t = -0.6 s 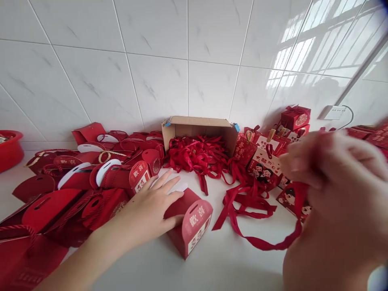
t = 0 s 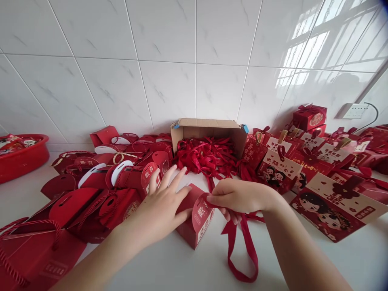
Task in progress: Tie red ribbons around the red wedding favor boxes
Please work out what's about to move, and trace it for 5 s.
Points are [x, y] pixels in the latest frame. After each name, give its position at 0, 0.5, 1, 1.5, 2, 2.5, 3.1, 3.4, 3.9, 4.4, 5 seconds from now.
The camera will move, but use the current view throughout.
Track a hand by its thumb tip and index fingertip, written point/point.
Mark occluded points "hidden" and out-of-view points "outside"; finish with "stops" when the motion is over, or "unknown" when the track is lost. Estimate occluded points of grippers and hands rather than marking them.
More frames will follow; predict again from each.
small red favor box: [195, 216] [196, 217] [196, 218] [194, 216] [192, 215] [189, 215] [191, 217] [192, 220] [193, 220] [197, 226] [196, 225]
red satin ribbon: [249, 247] [248, 247] [247, 246] [229, 259] [230, 183] [260, 203] [216, 217] [216, 219] [217, 218] [224, 224] [224, 225]
left hand: [189, 205]/[190, 191] [191, 206]/[198, 205] [193, 204]/[198, 204] [187, 186]/[192, 194] [186, 192]/[184, 169] [176, 196]/[174, 197] [176, 194]/[183, 180] [180, 197]/[184, 181] [178, 198]/[185, 181] [187, 197]/[191, 188] [185, 193]/[181, 204]
right hand: [206, 201]/[228, 216] [206, 208]/[226, 220] [204, 205]/[223, 214] [204, 184]/[220, 194] [247, 165]/[245, 172] [313, 127]/[303, 145] [192, 192]/[201, 202] [191, 193]/[198, 204] [191, 192]/[201, 202] [189, 194]/[187, 203] [186, 196]/[185, 201]

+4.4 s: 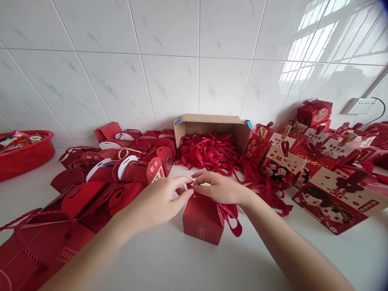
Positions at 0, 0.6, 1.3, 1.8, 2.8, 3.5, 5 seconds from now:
red satin ribbon: [229, 215] [229, 216] [213, 192] [208, 189] [204, 193] [205, 193] [230, 159]
left hand: [193, 190]/[196, 181] [191, 186]/[187, 197] [151, 146]/[154, 141] [187, 195]/[188, 191] [171, 173]/[170, 181] [139, 150]/[133, 168] [196, 147]/[187, 141]
right hand: [194, 187]/[192, 196] [192, 189]/[190, 194] [234, 214]/[231, 204] [227, 205]/[223, 203] [253, 188]/[248, 190] [263, 169]/[275, 170] [251, 137]/[249, 137]

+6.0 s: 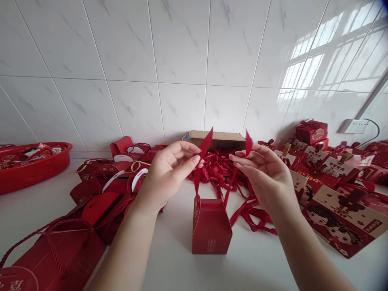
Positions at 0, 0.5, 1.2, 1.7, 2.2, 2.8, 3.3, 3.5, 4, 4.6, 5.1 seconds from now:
red satin ribbon: [201, 160] [194, 166] [196, 161] [198, 163] [198, 162] [193, 162] [198, 163] [199, 164] [200, 165] [216, 175] [215, 177]
left hand: [202, 156]/[198, 152] [197, 149]/[191, 147] [198, 147]/[192, 150] [198, 147]/[192, 150] [199, 147]/[192, 149] [194, 144]/[187, 146] [198, 145]/[190, 147] [198, 146]/[192, 148] [203, 146]/[196, 148] [225, 170]/[213, 164] [223, 173]/[213, 172]
right hand: [245, 164]/[251, 149] [251, 155]/[257, 155] [245, 142]/[245, 146] [247, 142]/[246, 148] [247, 143]/[245, 149] [252, 141]/[251, 149] [257, 141]/[255, 148] [256, 141]/[255, 149] [257, 142]/[255, 148] [222, 171]/[214, 170] [223, 167]/[215, 171]

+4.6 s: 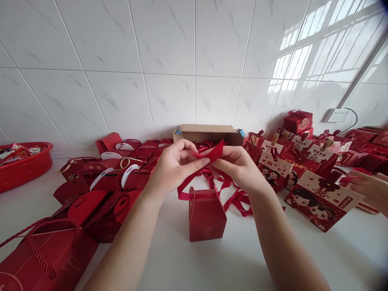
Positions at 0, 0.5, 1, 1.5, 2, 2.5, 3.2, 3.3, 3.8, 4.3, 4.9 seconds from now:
red satin ribbon: [203, 166] [202, 168] [201, 175] [199, 174] [206, 177] [210, 179] [209, 192] [209, 193] [206, 198] stops
left hand: [212, 160]/[201, 156] [210, 163]/[201, 164] [199, 169]/[203, 159] [199, 157]/[202, 159] [202, 170]/[206, 168] [193, 188]/[206, 179] [166, 191]/[162, 195] [163, 192]/[157, 199] [156, 203]/[145, 215] [155, 206]/[146, 219] [178, 208]/[178, 200]
right hand: [208, 162]/[201, 161] [209, 158]/[202, 163] [209, 176]/[201, 179] [209, 174]/[197, 178] [210, 176]/[201, 170] [219, 174]/[210, 170] [248, 184]/[241, 182] [250, 186]/[245, 186] [261, 202]/[265, 208] [269, 203]/[266, 205] [249, 201]/[245, 193]

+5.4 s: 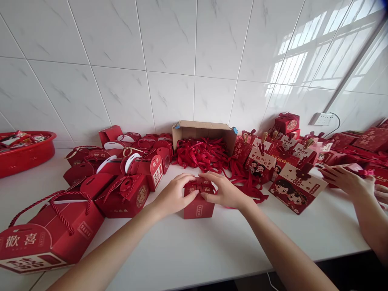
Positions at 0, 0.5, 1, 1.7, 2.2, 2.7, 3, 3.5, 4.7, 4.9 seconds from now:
red satin ribbon: [199, 184] [199, 184] [199, 185] [199, 186] [199, 186] [211, 181] stops
left hand: [197, 190]/[199, 181] [198, 190]/[198, 180] [188, 187]/[184, 181] [190, 189]/[176, 196] [188, 187]/[179, 192] [227, 174]/[213, 137] [236, 182]/[223, 143] [210, 142]/[198, 132] [185, 176]/[184, 175] [187, 182]/[185, 180]
right hand: [202, 196]/[196, 178] [202, 196]/[197, 179] [212, 190]/[214, 189] [211, 190]/[219, 195] [214, 188]/[221, 190] [211, 169]/[220, 143] [212, 172]/[223, 147] [234, 148]/[239, 161] [211, 160]/[213, 159] [215, 163]/[216, 161]

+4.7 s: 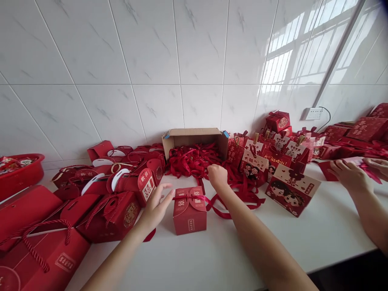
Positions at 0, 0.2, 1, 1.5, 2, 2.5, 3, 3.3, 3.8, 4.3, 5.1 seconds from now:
small red favor box: [190, 211] [190, 211] [191, 211] [209, 203] [209, 202] [195, 208] [190, 195] [189, 195] [189, 195] [191, 197] [191, 199]
red satin ribbon: [193, 196] [193, 196] [190, 198] [207, 188] [204, 186] [198, 198] [186, 182] [186, 181] [184, 178] [185, 183] [188, 171]
left hand: [174, 190]/[174, 189] [177, 197]/[176, 193] [183, 197]/[178, 205] [204, 195]/[192, 195] [207, 196]/[192, 197] [189, 197]/[178, 195] [186, 193]/[176, 192] [187, 191]/[176, 190] [185, 183]/[174, 188] [182, 188]/[172, 190] [193, 183]/[188, 180]

